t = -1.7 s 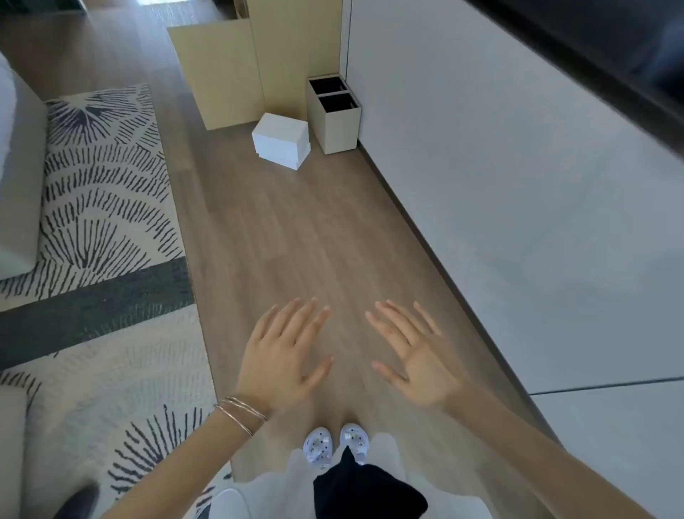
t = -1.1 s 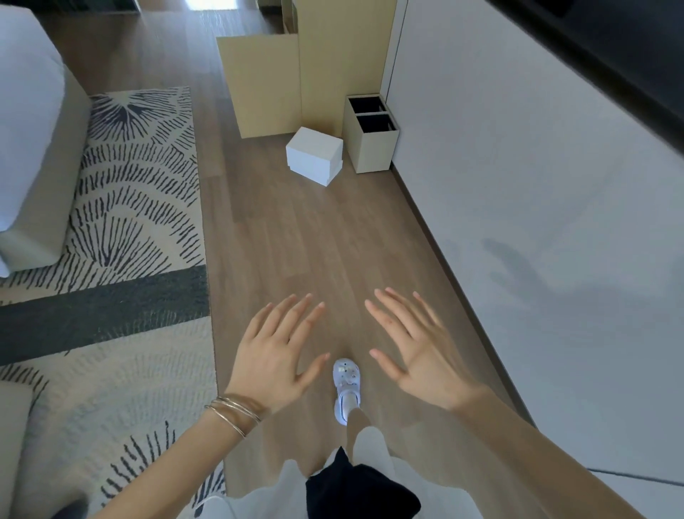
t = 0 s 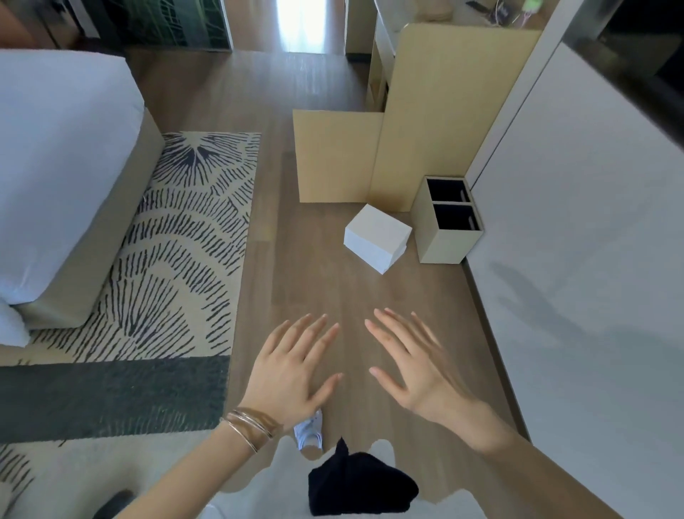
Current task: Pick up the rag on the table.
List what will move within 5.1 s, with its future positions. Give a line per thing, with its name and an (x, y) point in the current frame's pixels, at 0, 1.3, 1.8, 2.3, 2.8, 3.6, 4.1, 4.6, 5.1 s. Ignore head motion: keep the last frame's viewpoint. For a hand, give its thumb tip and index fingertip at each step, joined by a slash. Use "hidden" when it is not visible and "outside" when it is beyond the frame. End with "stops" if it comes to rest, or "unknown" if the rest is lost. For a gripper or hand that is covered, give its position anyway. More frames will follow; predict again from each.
left hand: (339, 374)/(334, 330) (296, 85)/(292, 77) (265, 51)/(267, 45) (264, 33)/(269, 26) outside outside outside outside (411, 3)/(422, 5)
right hand: (372, 363)/(370, 320) (311, 83)/(313, 69) (279, 53)/(284, 43) (275, 34)/(282, 25) (291, 0)/outside outside outside outside outside/(442, 2)

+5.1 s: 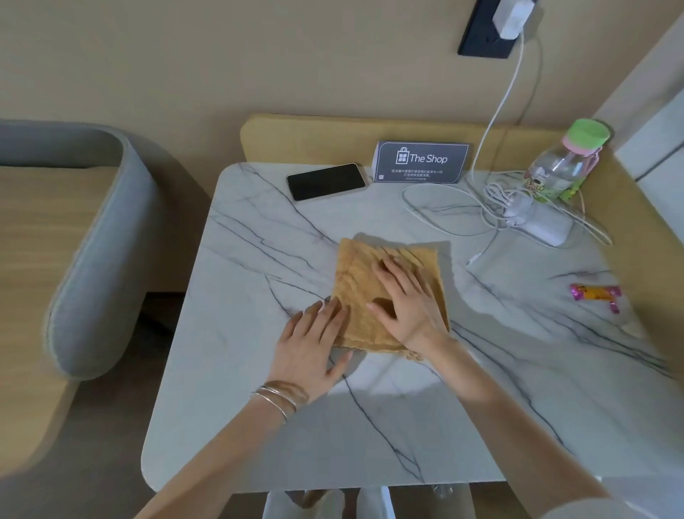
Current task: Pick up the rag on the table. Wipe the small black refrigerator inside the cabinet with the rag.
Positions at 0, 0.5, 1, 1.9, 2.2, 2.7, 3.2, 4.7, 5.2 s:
tan cloth rag: (387, 294) (405, 345) (421, 404) outside outside (432, 476) (426, 450) (410, 425) (416, 441)
left hand: (348, 349)/(340, 311) (347, 395)/(344, 349) (360, 471)/(350, 415) outside outside/(407, 509) (385, 469)/(384, 444) (373, 435)/(375, 416) stops
right hand: (369, 300)/(376, 263) (371, 355)/(379, 313) (383, 428)/(391, 387) outside outside (424, 479)/(424, 465) (421, 451)/(419, 442) (400, 423)/(407, 413) (404, 435)/(407, 426)

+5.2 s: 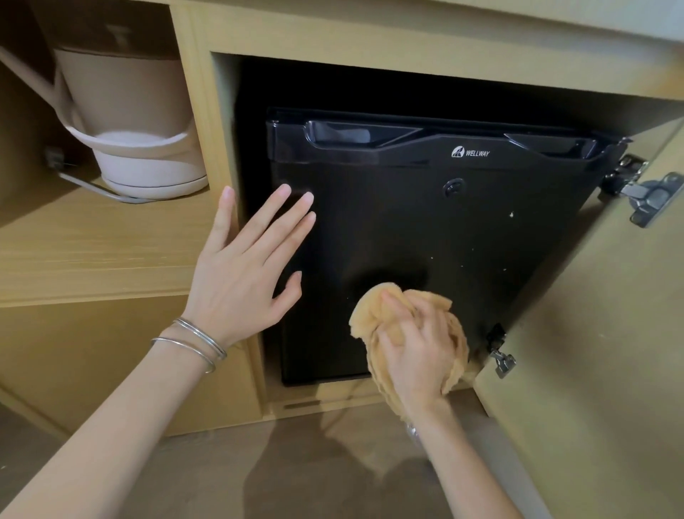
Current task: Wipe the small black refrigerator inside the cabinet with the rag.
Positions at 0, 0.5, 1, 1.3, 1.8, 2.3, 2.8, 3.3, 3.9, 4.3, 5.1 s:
tan cloth rag: (408, 340) (426, 316) (435, 295) (436, 276) (526, 263) (528, 279) (530, 283) (538, 279) (545, 272) (548, 266) (535, 330)
left hand: (297, 259)/(304, 205) (312, 270)/(320, 218) (322, 269)/(333, 219) (332, 268)/(342, 219) (410, 248)/(419, 197) (412, 225)/(434, 175) (431, 191)/(449, 130) (429, 189)/(449, 130) (437, 208)/(472, 164) (438, 209)/(473, 163) (427, 216)/(459, 179)
right hand: (381, 318)/(383, 290) (398, 294)/(401, 266) (406, 270)/(413, 240) (408, 256)/(412, 226) (505, 232)/(507, 202) (504, 253)/(508, 221) (499, 259)/(509, 227) (507, 254)/(520, 223) (526, 242)/(535, 213) (538, 238)/(549, 208) (516, 305)/(522, 277)

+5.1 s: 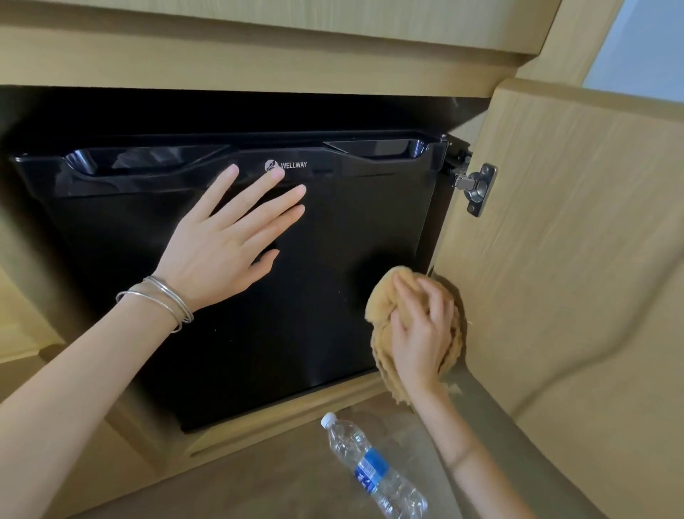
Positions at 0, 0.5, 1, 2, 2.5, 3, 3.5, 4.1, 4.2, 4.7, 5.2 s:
tan cloth rag: (413, 327) (382, 330) (345, 346) (257, 330) (232, 351) (255, 378) (276, 344) (317, 342) (308, 358) (348, 358) (387, 348)
left hand: (272, 232)/(294, 191) (235, 275)/(258, 234) (162, 309)/(186, 267) (100, 340)/(106, 293) (99, 342)/(100, 295) (100, 345)/(102, 297) (181, 303)/(141, 257) (229, 331)/(231, 288) (227, 329)/(230, 287) (244, 341)/(252, 300) (271, 352)/(282, 314)
right hand: (395, 305)/(394, 277) (365, 307)/(364, 281) (326, 323)/(315, 297) (233, 305)/(214, 281) (205, 328)/(186, 307) (230, 375)/(209, 370) (258, 323)/(244, 302) (301, 322)/(296, 296) (292, 339)/(278, 321) (340, 341)/(340, 316) (378, 327)/(376, 306)

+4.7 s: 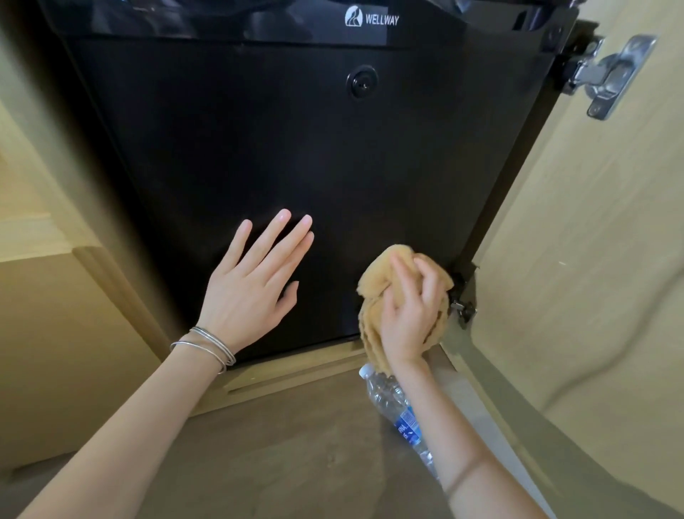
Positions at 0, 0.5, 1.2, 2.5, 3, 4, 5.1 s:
tan cloth rag: (403, 301) (447, 293) (432, 309) (429, 338) (363, 359) (359, 352) (358, 349)
left hand: (292, 270)/(304, 223) (319, 286)/(333, 245) (321, 288)/(338, 247) (277, 312)/(294, 272) (263, 327)/(282, 285) (213, 359)/(229, 313) (228, 358)/(242, 312)
right hand: (395, 281)/(396, 254) (438, 270)/(437, 246) (418, 286)/(414, 266) (425, 330)/(417, 299) (353, 341)/(340, 315) (352, 330)/(343, 304) (349, 328)/(339, 307)

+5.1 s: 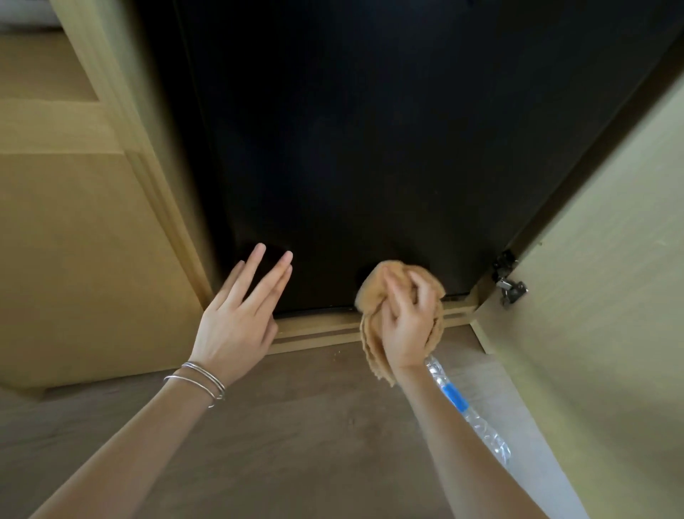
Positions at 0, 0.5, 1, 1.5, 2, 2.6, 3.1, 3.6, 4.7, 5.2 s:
tan cloth rag: (399, 315) (453, 238) (386, 297) (375, 367) (395, 358) (374, 354) (310, 371) (412, 267) (374, 352) (372, 362)
left hand: (265, 305)/(282, 261) (280, 299)/(297, 254) (254, 311)/(264, 262) (244, 341)/(262, 282) (249, 338)/(264, 282) (247, 342)/(264, 285) (243, 344)/(262, 285) (281, 300)/(303, 252) (259, 326)/(283, 271) (257, 350)/(282, 295)
right hand: (390, 292)/(383, 269) (456, 208)/(461, 172) (369, 282)/(358, 253) (354, 351)/(337, 326) (379, 339)/(371, 316) (361, 333)/(358, 308) (281, 374)/(261, 357) (401, 249)/(394, 216) (354, 344)/(340, 317) (348, 357)/(336, 335)

